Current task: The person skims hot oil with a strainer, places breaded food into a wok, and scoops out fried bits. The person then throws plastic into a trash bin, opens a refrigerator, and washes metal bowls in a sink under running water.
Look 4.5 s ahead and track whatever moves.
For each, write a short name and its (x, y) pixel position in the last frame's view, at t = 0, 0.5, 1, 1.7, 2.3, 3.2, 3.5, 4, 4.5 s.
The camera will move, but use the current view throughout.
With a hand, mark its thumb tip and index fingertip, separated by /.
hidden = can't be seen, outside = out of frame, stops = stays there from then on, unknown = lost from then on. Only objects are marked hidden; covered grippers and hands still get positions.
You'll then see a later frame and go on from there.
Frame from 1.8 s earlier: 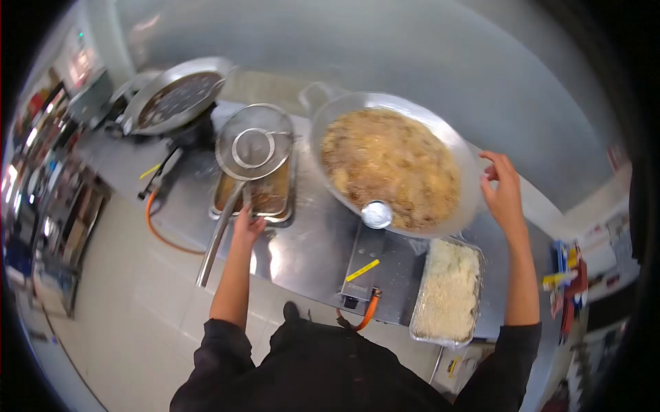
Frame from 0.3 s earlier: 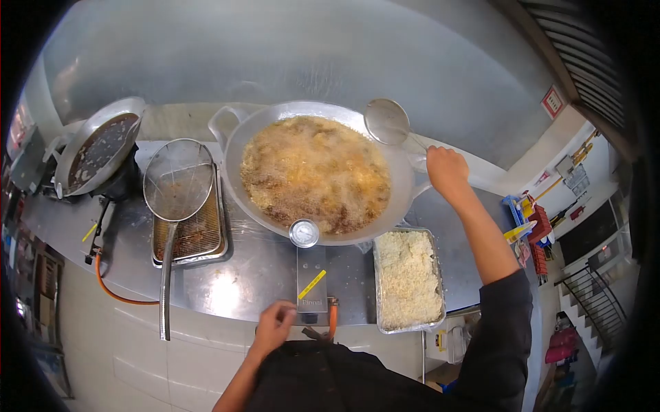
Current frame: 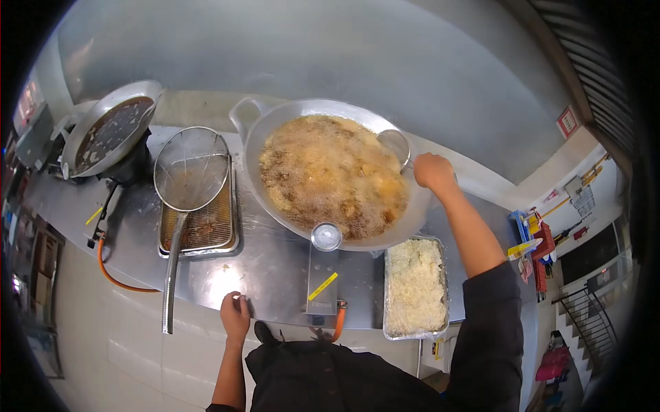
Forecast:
small fine-mesh strainer: (394, 149) (335, 120) (324, 119) (423, 151) (369, 215) (314, 162) (301, 185) (284, 154) (179, 185)
left hand: (242, 298)/(239, 296) (241, 293)/(236, 291) (241, 293)/(237, 293) (243, 293)/(241, 293) (244, 293)/(242, 293) (304, 248)/(292, 223) (329, 267)/(318, 240) (276, 300)/(268, 290) (251, 351)/(246, 349)
right hand: (425, 173)/(424, 171) (377, 150)/(381, 156) (378, 148)/(374, 157) (477, 185)/(475, 182) (444, 226)/(445, 230) (391, 176)/(394, 178) (374, 198)/(382, 204) (369, 173)/(374, 183) (245, 188)/(246, 188)

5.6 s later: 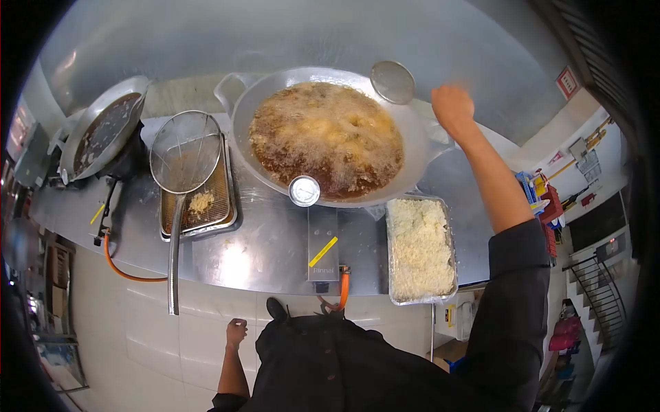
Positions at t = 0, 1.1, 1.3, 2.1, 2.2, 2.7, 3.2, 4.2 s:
small fine-mesh strainer: (393, 82) (313, 81) (322, 75) (340, 125) (326, 135) (287, 155) (398, 138) (216, 90)
left hand: (245, 322)/(244, 323) (245, 350)/(245, 351) (242, 343)/(242, 344) (250, 325)/(248, 326) (250, 323)/(249, 324) (253, 335)/(252, 336) (251, 321)/(251, 322) (245, 320)/(246, 321)
right hand: (442, 98)/(442, 98) (368, 103)/(369, 105) (375, 101)/(375, 104) (430, 129)/(430, 129) (411, 137)/(411, 133) (387, 159)/(391, 169) (466, 159)/(464, 157) (329, 100)/(322, 93)

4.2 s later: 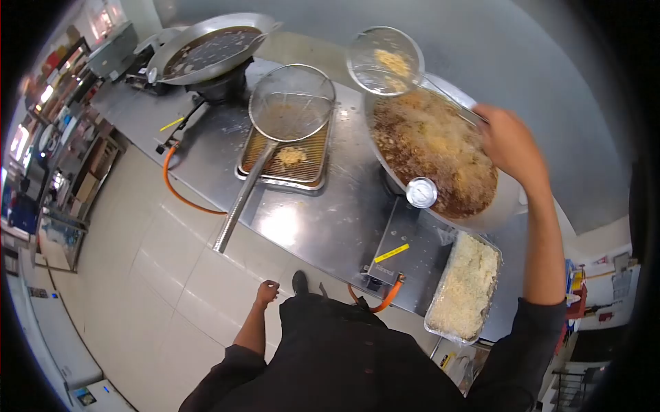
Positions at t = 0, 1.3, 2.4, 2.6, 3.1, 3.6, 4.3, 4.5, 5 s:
small fine-mesh strainer: (386, 62) (508, 124) (457, 95) (472, 90) (427, 134) (416, 142) (287, 102) (308, 67) (492, 104)
left hand: (277, 284)/(277, 285) (261, 227)/(264, 229) (256, 228)/(261, 231) (256, 227)/(261, 230) (255, 228)/(259, 230) (252, 229)/(255, 233) (243, 226)/(255, 229) (243, 225)/(257, 231) (247, 227)/(247, 233)
right hand: (487, 127)/(480, 117) (544, 151)/(542, 148) (501, 136)/(497, 134) (516, 138)/(511, 132) (503, 178)/(493, 166) (501, 191)/(491, 181) (368, 103)/(369, 103) (410, 78)/(411, 78) (542, 137)/(540, 136)

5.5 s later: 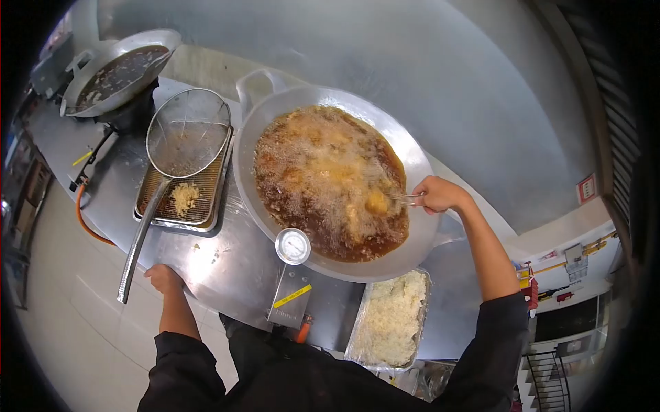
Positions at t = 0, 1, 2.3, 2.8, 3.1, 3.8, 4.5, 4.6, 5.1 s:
small fine-mesh strainer: (371, 201) (374, 162) (410, 159) (341, 126) (339, 114) (402, 131) (147, 135) (169, 132) (186, 152)
left hand: (154, 269)/(151, 275) (152, 271)/(154, 275) (154, 268)/(153, 272) (152, 273)/(153, 276) (153, 272)/(153, 275) (152, 269)/(153, 276) (192, 356)/(184, 353) (191, 378)/(178, 373) (164, 376)/(171, 373)
right hand: (418, 202)/(419, 207) (448, 208)/(446, 210) (465, 201)/(461, 197) (401, 168)/(397, 164) (416, 169)/(412, 165) (460, 203)/(459, 209) (227, 189)/(229, 175) (203, 211)/(206, 208) (177, 215)/(182, 182)

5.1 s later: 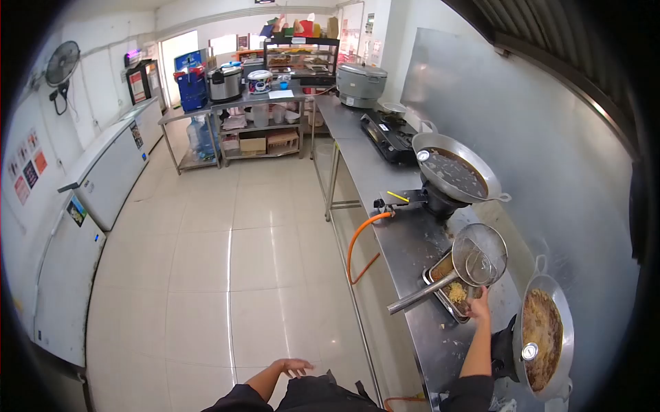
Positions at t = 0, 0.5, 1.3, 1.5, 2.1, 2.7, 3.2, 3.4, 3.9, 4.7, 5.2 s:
clear plastic wrap: hidden hidden outside outside outside outside outside outside outside (487, 409) outside
left hand: (313, 368)/(310, 369) (304, 368)/(300, 363) outside outside outside outside outside outside outside (501, 410)/outside outside
right hand: (469, 300)/(482, 285) outside outside outside outside outside outside outside outside outside outside

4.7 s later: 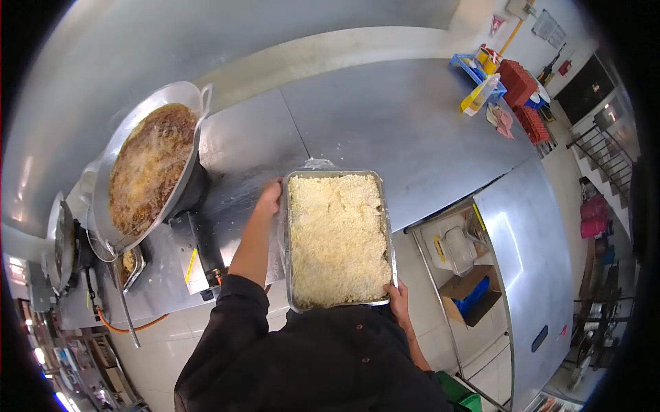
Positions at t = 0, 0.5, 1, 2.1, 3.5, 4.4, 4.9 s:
metal tray of breadcrumbs: (338, 240) (336, 219) (333, 185) stops
clear plastic wrap: (283, 201) (314, 286) (298, 279) (283, 274) hidden hidden hidden
left hand: (286, 183)/(291, 179) (303, 271)/(307, 263) (287, 295)/(293, 283) (262, 258)/(276, 251) (282, 275)/(289, 267) (246, 262)/(260, 261) (334, 323)/(349, 336)
right hand: (386, 288)/(382, 279) (364, 283)/(366, 269) (320, 245)/(334, 231) (293, 267)/(290, 262) (256, 270)/(270, 274) (241, 300)/(235, 283) (320, 341)/(335, 333)

